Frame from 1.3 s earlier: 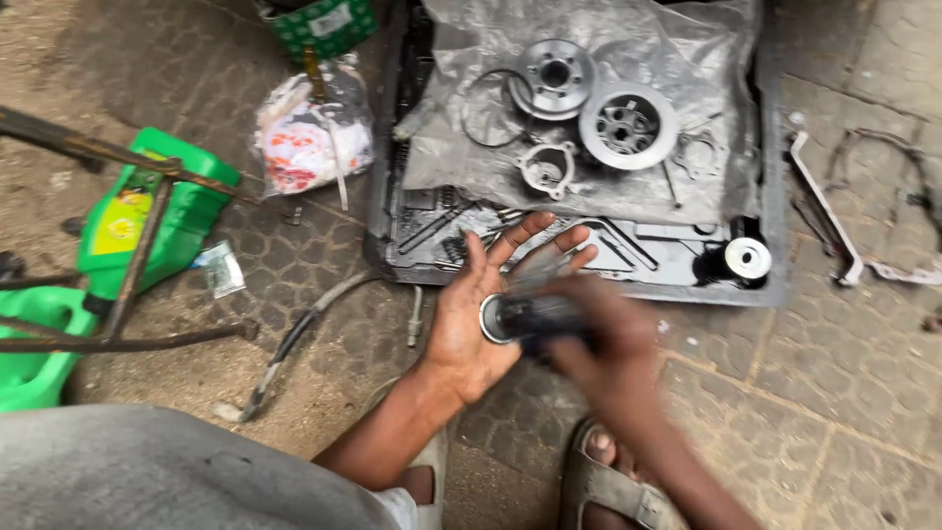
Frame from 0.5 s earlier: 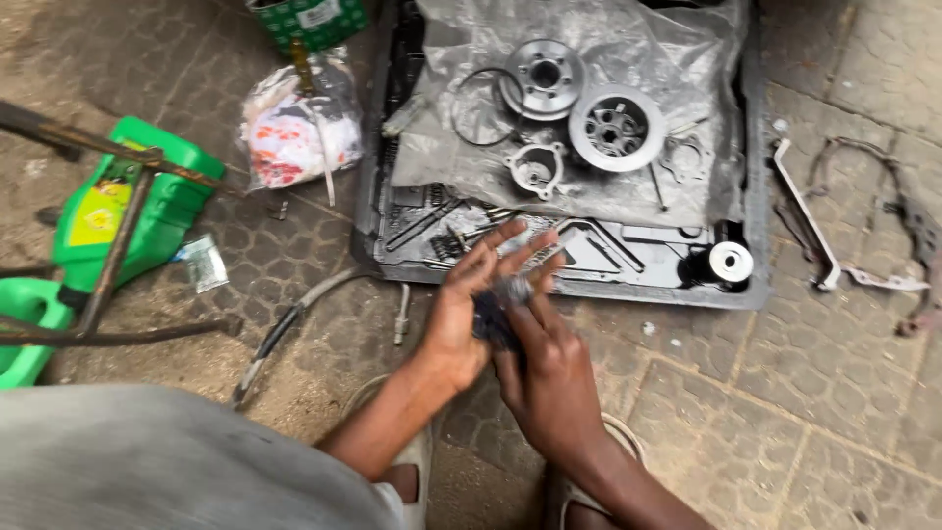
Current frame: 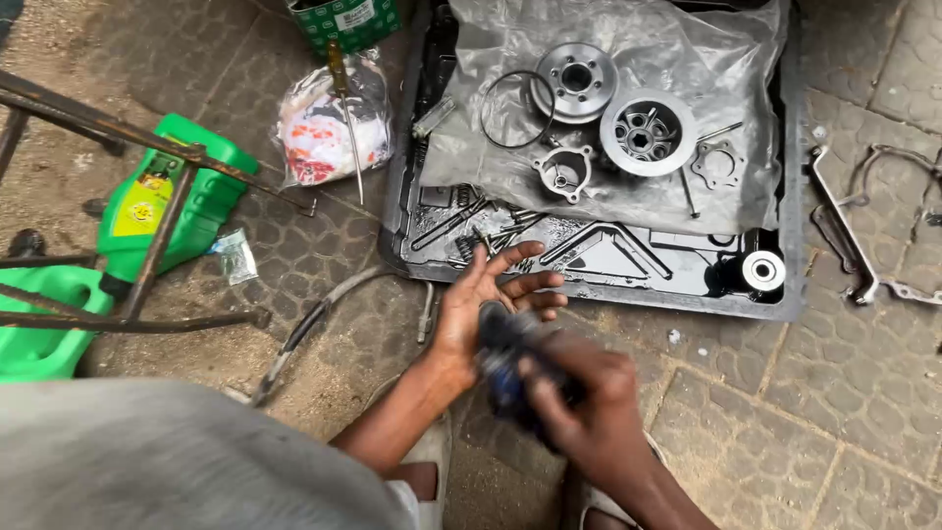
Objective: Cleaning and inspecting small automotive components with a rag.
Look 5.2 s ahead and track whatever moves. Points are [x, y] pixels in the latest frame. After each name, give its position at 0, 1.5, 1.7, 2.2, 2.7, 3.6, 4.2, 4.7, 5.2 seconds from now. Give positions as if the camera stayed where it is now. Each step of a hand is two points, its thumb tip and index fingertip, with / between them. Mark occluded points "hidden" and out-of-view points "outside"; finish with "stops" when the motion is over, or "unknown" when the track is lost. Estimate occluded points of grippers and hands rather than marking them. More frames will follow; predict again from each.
dark blue and grey rag: [518, 375] [526, 343] [521, 345] [528, 363] [505, 342] [511, 353] [537, 342] [567, 378] [555, 330]
round metal disc with stem: [495, 324] hidden hidden hidden [490, 370] hidden hidden hidden [506, 379]
left hand: [482, 241]/[542, 245] [499, 293]/[557, 304] [517, 306]/[558, 302] [507, 295]/[552, 293] [491, 289]/[545, 293] [496, 290]/[526, 282] [519, 306]/[554, 315] [495, 299]/[523, 312] [510, 306]/[554, 337]
right hand: [528, 372]/[523, 362] [516, 396]/[510, 359] [520, 394]/[519, 363] [524, 392]/[531, 386] [504, 392]/[510, 367] [518, 399]/[516, 388] [517, 377]/[523, 373] [571, 357]/[571, 356] [527, 387]/[534, 355]

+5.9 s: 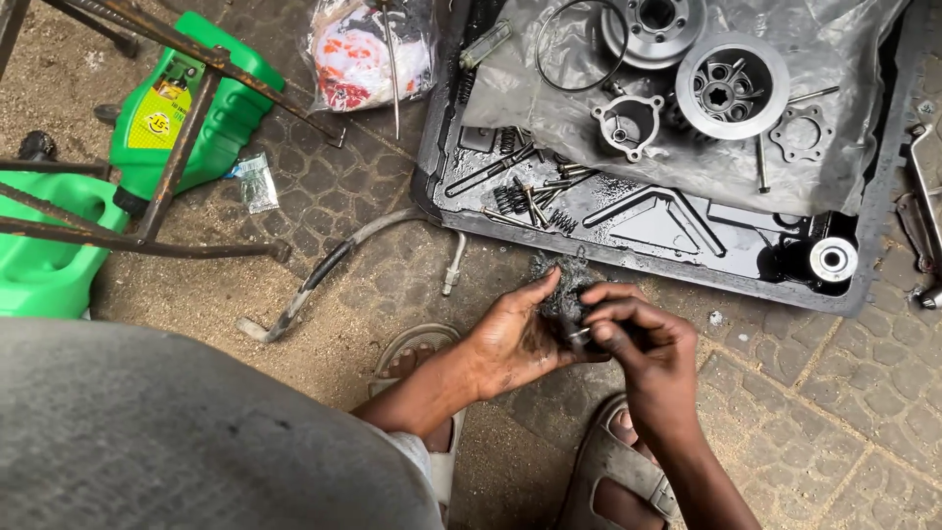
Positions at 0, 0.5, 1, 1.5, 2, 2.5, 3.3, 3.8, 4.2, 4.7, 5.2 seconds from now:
dark blue and grey rag: [567, 299] [513, 332] [646, 319] [610, 291] [709, 332] [669, 345] [683, 371] [645, 313] [644, 340] [596, 353] [510, 332]
round metal disc with stem: [584, 339] [729, 321] [685, 337] [645, 351] hidden hidden hidden [652, 360] [672, 348] [641, 387] [903, 66]
left hand: [551, 268]/[589, 300] [525, 276]/[532, 276] [620, 335]/[662, 283] [606, 227]/[584, 256] [692, 339]/[703, 313] [659, 336]/[706, 308] [692, 368]/[694, 332] [675, 292]/[652, 289] [669, 354]/[673, 315] [638, 341]/[624, 289] [520, 283]/[508, 286]
right hand: [591, 330]/[587, 327] [736, 316]/[739, 318] [625, 332]/[616, 316] [638, 335]/[643, 352] [650, 361]/[644, 352] [682, 336]/[680, 327] [692, 345]/[684, 323] [652, 346]/[643, 338] [656, 346]/[659, 333] [631, 373]/[627, 384] [909, 147]/[901, 140]

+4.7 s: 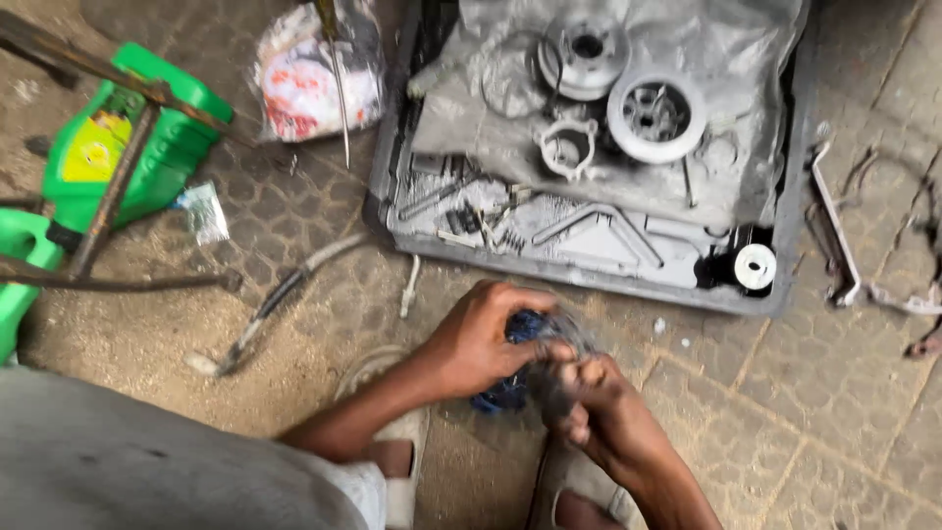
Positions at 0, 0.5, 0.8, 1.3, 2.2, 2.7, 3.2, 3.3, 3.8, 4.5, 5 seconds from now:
dark blue and grey rag: [523, 361] [444, 348] [419, 323] [423, 331] [477, 373] [478, 371] [465, 373] [476, 364] [478, 385] [476, 376] [473, 372]
round metal disc with stem: [553, 386] [730, 102] stops
left hand: [558, 345]/[545, 299] [451, 299]/[440, 304] [430, 276]/[426, 258] [441, 291]/[442, 283] [482, 343]/[502, 323] [491, 358]/[488, 329] [488, 337]/[492, 329] [490, 341]/[495, 316] [499, 341]/[501, 333] [496, 341]/[508, 328] [485, 331]/[492, 324]
right hand: [556, 377]/[554, 388] [761, 166]/[756, 160] [570, 367]/[564, 358] [513, 402]/[510, 378] [505, 364]/[507, 352] [506, 373]/[496, 350] [516, 367]/[517, 350] [520, 366]/[520, 346] [503, 379]/[504, 350] [492, 369]/[489, 364] [513, 360]/[500, 357]

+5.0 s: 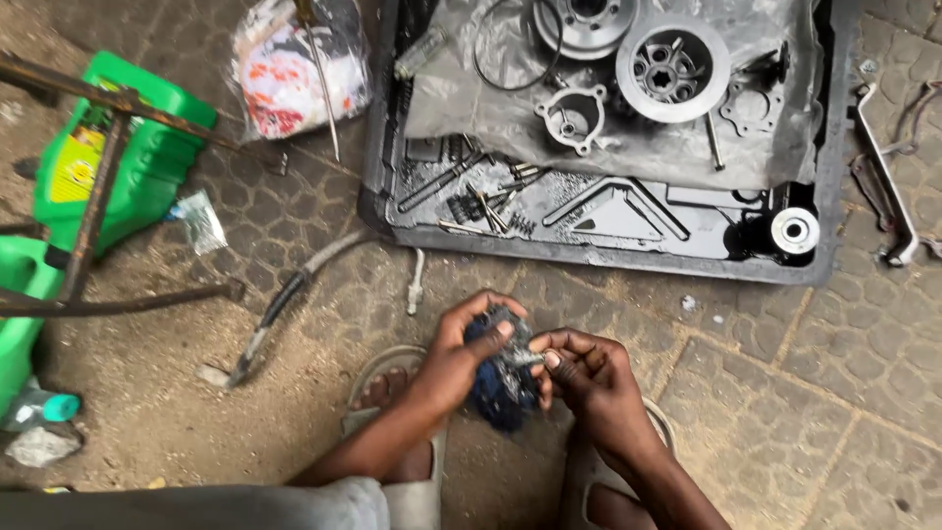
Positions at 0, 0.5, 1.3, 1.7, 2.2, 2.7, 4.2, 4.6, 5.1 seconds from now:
dark blue and grey rag: [502, 371] [484, 355] [512, 377] [523, 379] [519, 382] [518, 401] [509, 372] [530, 341] [537, 395]
tiny metal pin: [537, 358] [597, 341] [590, 367] [574, 369] [567, 366] [556, 374] hidden hidden hidden
left hand: [512, 328]/[519, 320] [497, 318]/[507, 308] [544, 365]/[551, 345] [570, 389]/[559, 359] [562, 383]/[557, 359] [544, 379]/[542, 354] [537, 384]/[524, 375] [526, 365]/[538, 299] [518, 391]/[510, 365]
right hand: [544, 357]/[529, 353] [610, 342]/[583, 327] [595, 372]/[588, 358] [584, 379]/[576, 355] [577, 378]/[572, 358] [561, 391]/[561, 369] [918, 121]/[894, 97] [593, 360]/[587, 318] [544, 387]/[544, 357]

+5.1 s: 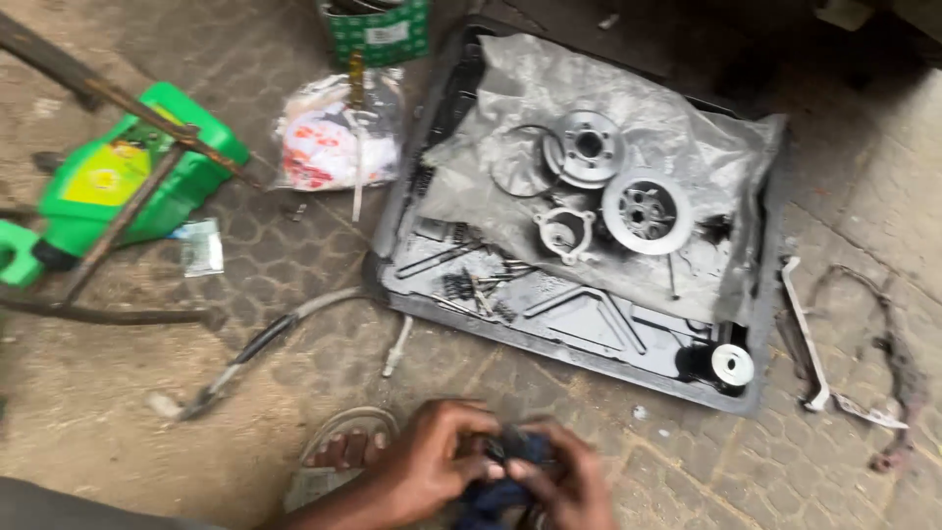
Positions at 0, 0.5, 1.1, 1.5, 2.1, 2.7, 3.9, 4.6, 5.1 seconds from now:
dark blue and grey rag: [508, 474] [568, 444] [584, 410] [521, 407] [545, 416] [533, 452] [493, 408] [506, 411] [490, 381]
small coil spring: [464, 286] [475, 305] [490, 333] hidden hidden hidden hidden [531, 425] [554, 398]
left hand: [496, 467]/[491, 440] [465, 286]/[461, 267] [500, 338]/[499, 330] [504, 395]/[521, 382] [544, 424]/[532, 383] [536, 457]/[544, 433] [503, 413]/[512, 401] [528, 376]/[530, 395] [505, 359]/[506, 368]
right hand: [512, 468]/[514, 439] [586, 439]/[586, 412] [613, 411]/[598, 384] [521, 398]/[521, 364] [578, 396]/[572, 377] [548, 427]/[552, 429] [539, 411]/[541, 397] [546, 414]/[545, 417] [571, 414]/[573, 395]

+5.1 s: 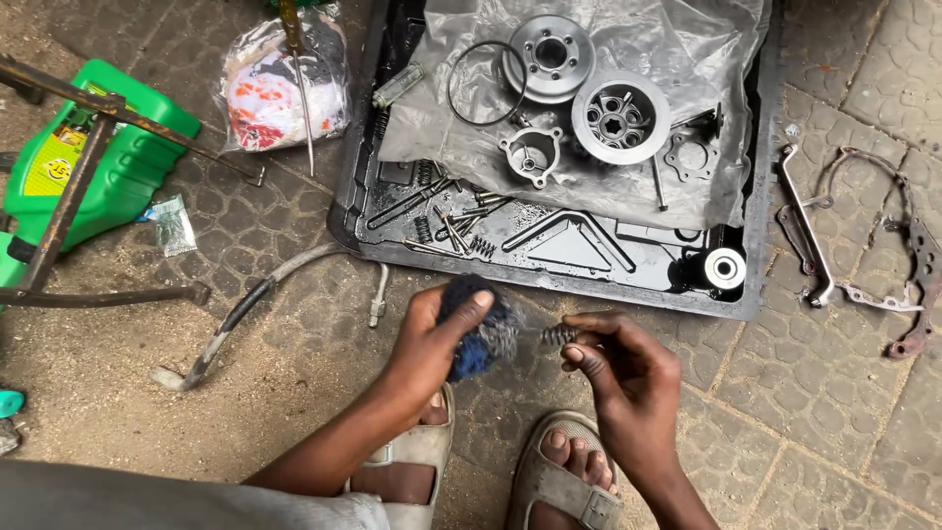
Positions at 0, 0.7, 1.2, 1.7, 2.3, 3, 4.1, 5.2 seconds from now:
dark blue and grey rag: [478, 327] [490, 362] [493, 335] [526, 388] [495, 340] [514, 413] [480, 372] [464, 380]
small coil spring: [558, 336] [535, 357] [519, 366] [580, 337] [554, 353] [589, 353] [553, 374] [532, 363]
left hand: [490, 302]/[497, 311] [521, 361]/[503, 352] [508, 343]/[502, 313] [548, 392]/[547, 369] [517, 340]/[511, 320] [546, 397]/[534, 379] [520, 357]/[493, 378] [491, 360]/[484, 362]
right hand: [568, 352]/[569, 332] [546, 355]/[546, 335] [531, 378]/[529, 359] [579, 347]/[574, 331] [556, 364]/[550, 346] [600, 354]/[599, 339] [567, 375]/[545, 354] [553, 357]/[549, 363]

